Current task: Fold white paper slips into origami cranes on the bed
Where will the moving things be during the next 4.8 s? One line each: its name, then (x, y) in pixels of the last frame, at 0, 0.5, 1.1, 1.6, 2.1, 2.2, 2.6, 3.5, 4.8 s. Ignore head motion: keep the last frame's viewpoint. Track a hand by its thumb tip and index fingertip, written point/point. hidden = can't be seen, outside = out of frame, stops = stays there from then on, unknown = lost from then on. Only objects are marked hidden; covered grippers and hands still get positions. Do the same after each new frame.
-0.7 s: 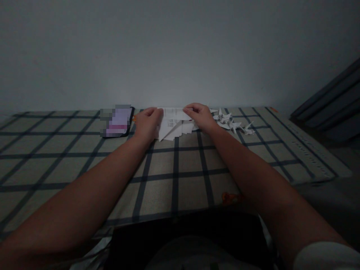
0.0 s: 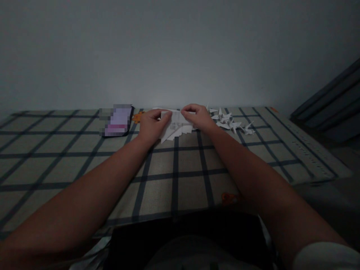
white printed paper sheet: (171, 121) (169, 119) (168, 123) (168, 122) (168, 121) (168, 121) (169, 120) (172, 120) (180, 123)
left hand: (170, 113)/(171, 115) (162, 109)/(163, 111) (174, 114)/(171, 113) (170, 113)/(167, 113) (167, 112)/(166, 112) (167, 112)/(165, 112) (161, 110)/(162, 109) (167, 112)/(166, 111) (168, 117)/(170, 118)
right hand: (181, 112)/(182, 113) (186, 106)/(185, 109) (178, 113)/(180, 115) (176, 114)/(178, 116) (177, 112)/(179, 115) (178, 112)/(180, 114) (182, 107)/(185, 111) (187, 105)/(190, 109) (186, 102)/(190, 110)

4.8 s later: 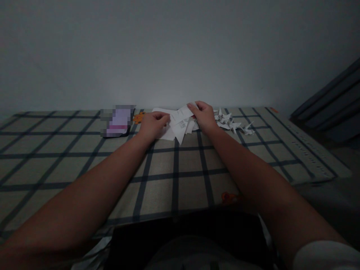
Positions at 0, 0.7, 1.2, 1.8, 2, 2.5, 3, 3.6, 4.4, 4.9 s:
white printed paper sheet: (180, 123) (182, 122) (181, 125) (173, 126) (172, 127) (169, 120) (167, 121) (170, 124) (183, 126) (177, 134)
left hand: (169, 117)/(170, 118) (168, 118)/(173, 114) (175, 114)/(177, 118) (175, 118)/(174, 117) (176, 118)/(175, 118) (166, 111)/(166, 111) (160, 104)/(169, 115) (173, 109)/(177, 122) (179, 120)/(175, 121) (178, 117)/(181, 115)
right hand: (187, 103)/(190, 110) (189, 101)/(192, 109) (185, 106)/(184, 108) (180, 116)/(181, 117) (178, 117)/(179, 119) (186, 109)/(186, 112) (182, 110)/(183, 113) (182, 113)/(179, 111) (182, 109)/(185, 111) (179, 115)/(182, 116)

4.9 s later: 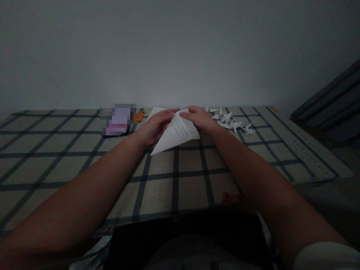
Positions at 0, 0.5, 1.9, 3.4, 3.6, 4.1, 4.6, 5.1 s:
white printed paper sheet: (177, 133) (177, 139) (178, 142) (173, 137) (173, 137) (173, 137) (173, 135) (173, 134)
left hand: (178, 116)/(180, 114) (176, 119)/(175, 120) (175, 121)/(174, 124) (175, 119)/(174, 121) stops
right hand: (179, 114)/(182, 115) (178, 118)/(179, 119) (177, 120)/(177, 121) (178, 119)/(179, 120) (177, 120)/(179, 121) (176, 119)/(177, 118) (177, 119)/(179, 120) (176, 118)/(181, 119)

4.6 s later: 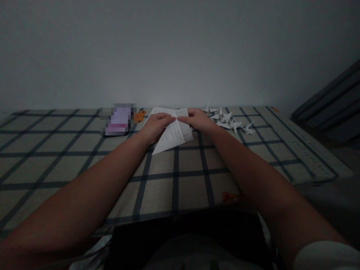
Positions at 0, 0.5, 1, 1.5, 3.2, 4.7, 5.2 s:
white printed paper sheet: (173, 135) (173, 134) (172, 135) (173, 133) (172, 130) (171, 127) (170, 125)
narrow white paper strip: hidden hidden hidden hidden (182, 114) (180, 107) (178, 105)

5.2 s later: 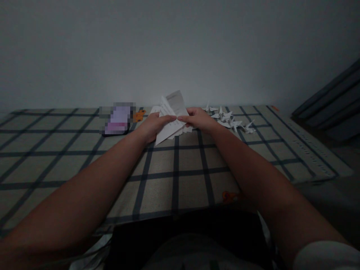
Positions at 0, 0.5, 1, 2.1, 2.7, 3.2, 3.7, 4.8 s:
white printed paper sheet: (169, 124) (169, 124) (169, 120) (169, 123) (169, 123) (169, 123) (167, 121) (164, 119)
narrow white paper strip: (177, 103) (178, 101) (176, 98) (175, 99) (177, 100) (179, 103) (174, 98) (189, 119)
left hand: (177, 118)/(176, 115) (177, 118)/(177, 115) (174, 114)/(172, 107) (176, 119)/(177, 116) (177, 119)/(178, 117) (176, 118)/(178, 115) (176, 119)/(177, 116) (172, 112)/(169, 110)
right hand: (178, 119)/(179, 119) (177, 117)/(179, 118) (178, 116)/(180, 117) (177, 115)/(178, 116) (177, 117)/(179, 118) (177, 117)/(180, 119) (177, 116)/(179, 118) (195, 123)/(196, 127)

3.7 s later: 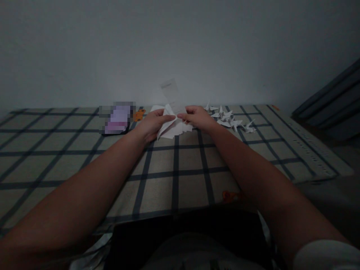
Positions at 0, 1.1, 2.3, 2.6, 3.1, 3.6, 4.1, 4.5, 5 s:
white printed paper sheet: (167, 121) (163, 118) (173, 117) (172, 115) (165, 108) (169, 110) (172, 110) stops
narrow white paper strip: (173, 97) (189, 119) hidden hidden hidden hidden hidden hidden hidden
left hand: (176, 118)/(177, 115) (172, 112)/(169, 110) (176, 111)/(176, 112) (174, 108)/(177, 110) (159, 103)/(167, 100) (161, 99)/(174, 102) (179, 113)/(176, 107) (174, 110)/(169, 107) (176, 111)/(174, 111)
right hand: (177, 116)/(179, 117) (195, 122)/(196, 126) (174, 111)/(180, 116) (176, 112)/(181, 116) (187, 113)/(181, 99) (173, 123)/(173, 119) (179, 107)/(187, 118) (180, 103)/(184, 107) (177, 106)/(183, 114)

